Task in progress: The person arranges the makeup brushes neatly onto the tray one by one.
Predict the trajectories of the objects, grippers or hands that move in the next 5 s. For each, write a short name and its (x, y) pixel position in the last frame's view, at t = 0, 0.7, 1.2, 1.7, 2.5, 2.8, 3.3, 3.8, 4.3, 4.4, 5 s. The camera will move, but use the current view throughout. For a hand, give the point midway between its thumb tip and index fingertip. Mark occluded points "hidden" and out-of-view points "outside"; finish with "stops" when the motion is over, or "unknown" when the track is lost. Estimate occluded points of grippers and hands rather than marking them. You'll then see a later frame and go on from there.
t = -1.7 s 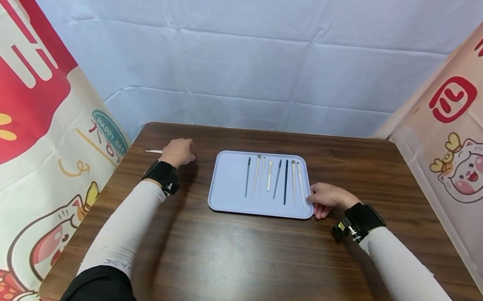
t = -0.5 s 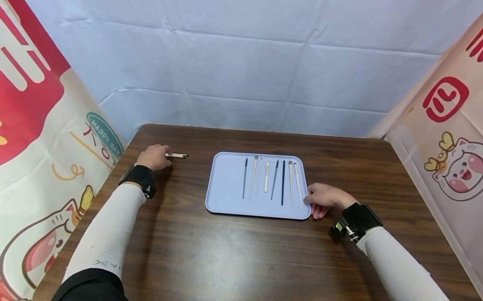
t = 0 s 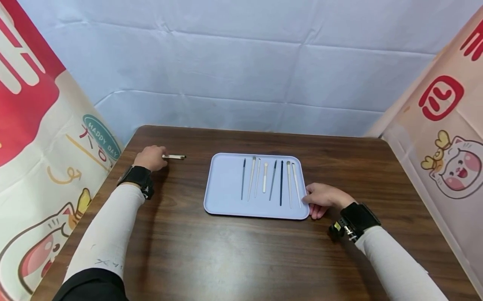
cream makeup brush with pale bristles: (170, 157) (169, 161) (168, 160) (167, 158) (182, 163) (190, 167) (202, 168) (213, 172) (222, 174) (224, 176) (231, 179)
thin cream makeup brush with dark tip: (174, 156) (173, 157) (170, 150) (172, 145) (166, 140) stops
left hand: (173, 158) (171, 160) (171, 161) (175, 158) (189, 161) (197, 161) (209, 163) (222, 164) (227, 168) (229, 168) (236, 174)

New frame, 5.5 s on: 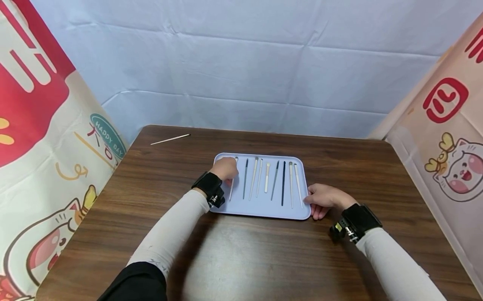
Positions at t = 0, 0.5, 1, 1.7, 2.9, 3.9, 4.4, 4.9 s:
thin cream makeup brush with dark tip: (171, 139) (171, 139) (171, 139) (171, 139) (171, 139) (170, 140) (169, 142) (175, 150)
left hand: (240, 173) (243, 173) (244, 172) (232, 156) (189, 142) (184, 138) (179, 139) (182, 143)

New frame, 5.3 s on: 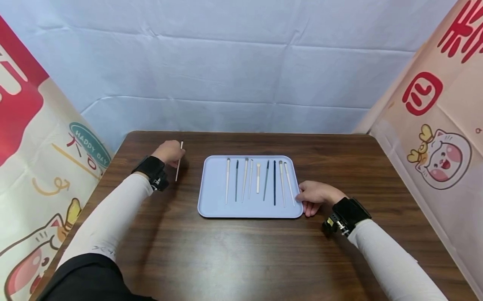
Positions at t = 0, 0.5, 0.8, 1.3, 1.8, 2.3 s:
thin cream makeup brush with dark tip: (179, 161) (199, 170) (206, 175) (213, 179) (218, 181) hidden
left hand: (187, 155) (208, 163) (214, 167) (220, 173) (223, 174) unknown

